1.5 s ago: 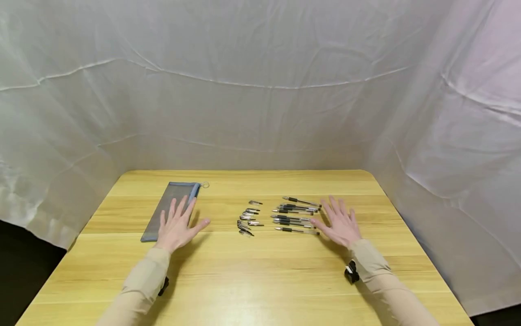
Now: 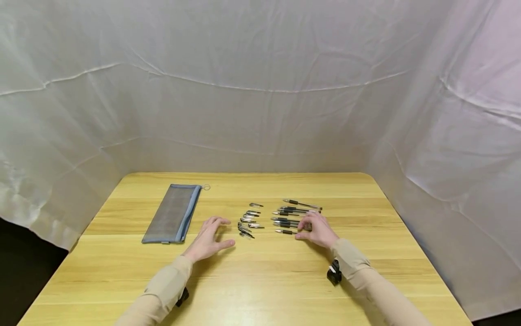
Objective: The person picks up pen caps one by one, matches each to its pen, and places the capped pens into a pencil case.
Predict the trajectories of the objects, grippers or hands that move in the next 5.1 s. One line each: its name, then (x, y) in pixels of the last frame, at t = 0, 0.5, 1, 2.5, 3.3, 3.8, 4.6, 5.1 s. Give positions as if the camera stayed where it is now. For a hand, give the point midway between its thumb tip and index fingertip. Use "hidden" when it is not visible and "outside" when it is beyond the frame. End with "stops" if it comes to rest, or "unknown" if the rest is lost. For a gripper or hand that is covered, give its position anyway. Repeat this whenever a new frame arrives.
left hand: (234, 232) (233, 233) (233, 236) (249, 238) (244, 239) (239, 232) (250, 238) (254, 237)

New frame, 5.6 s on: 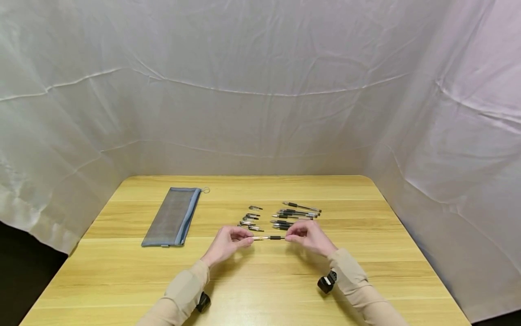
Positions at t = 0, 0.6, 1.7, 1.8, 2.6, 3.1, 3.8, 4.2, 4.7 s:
clear pen with black grip: (286, 238) (285, 238) (279, 240) (280, 240) (271, 251) (271, 253) stops
clear pen cap with black clip: (257, 238) (259, 239) (257, 241) (258, 241) (249, 249) (249, 252) (248, 257) stops
left hand: (255, 239) (256, 240) (259, 243) (258, 242) (249, 250) (249, 254) (249, 257) (242, 249) (239, 244)
right hand: (287, 239) (286, 239) (280, 241) (279, 241) (287, 250) (291, 255) (291, 256) (302, 241) (307, 233)

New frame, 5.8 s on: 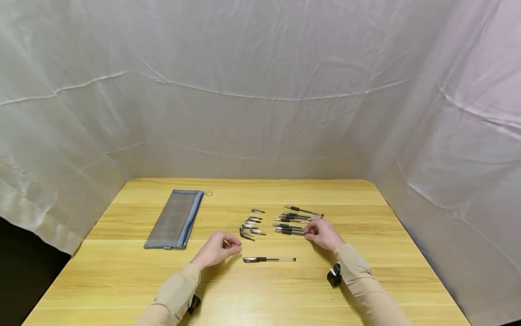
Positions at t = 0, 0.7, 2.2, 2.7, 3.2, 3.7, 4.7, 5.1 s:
clear pen with black grip: (297, 233) (298, 231) (300, 226) (300, 226) (299, 225) (298, 228) (283, 233) (281, 233)
clear pen cap with black clip: (243, 233) (243, 233) (242, 236) (243, 235) (242, 229) (242, 223) (251, 233) (253, 233)
left hand: (242, 249) (238, 244) (254, 241) (250, 240) (246, 233) (241, 228) (250, 234) (252, 234)
right hand: (307, 235) (306, 234) (309, 229) (308, 229) (307, 230) (304, 231) (292, 235) (291, 236)

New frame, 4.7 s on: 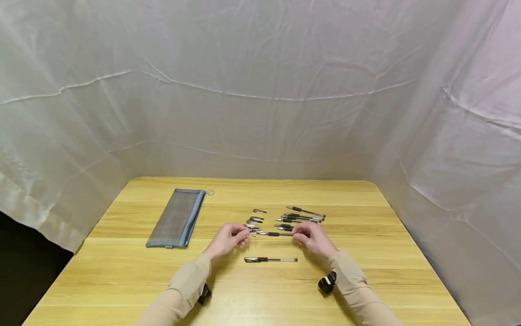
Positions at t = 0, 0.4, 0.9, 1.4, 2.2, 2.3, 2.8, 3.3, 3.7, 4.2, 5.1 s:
clear pen with black grip: (286, 235) (283, 235) (283, 235) (283, 235) (280, 237) (280, 237) (278, 238) (278, 239) (277, 238) (274, 240) (274, 251)
clear pen cap with black clip: (252, 233) (255, 233) (257, 233) (257, 233) (258, 235) (258, 235) (256, 238) (256, 238) (256, 238) (253, 239) (252, 249)
left hand: (251, 234) (253, 234) (255, 235) (255, 235) (257, 237) (256, 238) (256, 239) (256, 239) (255, 239) (253, 241) (253, 251)
right hand: (294, 236) (292, 237) (292, 237) (292, 237) (290, 238) (289, 239) (289, 239) (288, 239) (288, 238) (286, 242) (293, 254)

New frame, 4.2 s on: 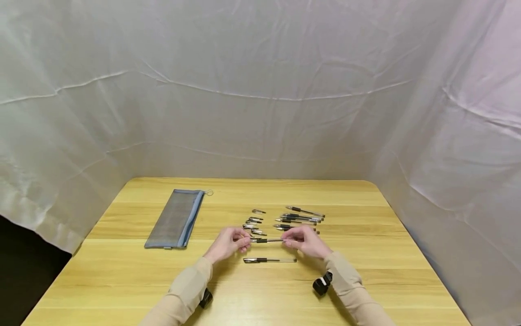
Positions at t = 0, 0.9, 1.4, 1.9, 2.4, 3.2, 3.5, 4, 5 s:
clear pen with black grip: (273, 241) (273, 251) stops
left hand: (251, 242) (252, 251) (251, 252) (251, 249) (246, 244) (246, 246) (247, 247) (247, 247) (245, 242)
right hand: (285, 242) (292, 254) (293, 254) (293, 250) (306, 231) stops

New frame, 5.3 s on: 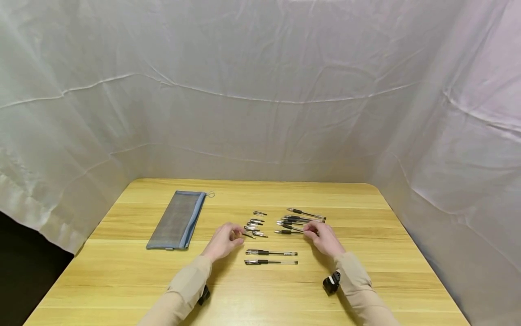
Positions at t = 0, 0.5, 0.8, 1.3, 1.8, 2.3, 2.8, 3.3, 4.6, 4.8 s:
clear pen with black grip: (296, 233) (298, 234) (298, 231) (297, 234) (297, 232) (294, 233) (289, 234) (287, 234) stops
clear pen cap with black clip: (249, 235) (249, 235) (247, 236) (245, 240) (245, 239) (249, 237) (254, 234) (257, 232) (260, 235) (261, 236)
left hand: (246, 238) (249, 234) (249, 236) (246, 241) (245, 241) (249, 238) (252, 236) (254, 235) stops
right hand: (306, 232) (308, 235) (309, 235) (309, 235) (306, 235) (301, 236) (298, 237) (296, 236) stops

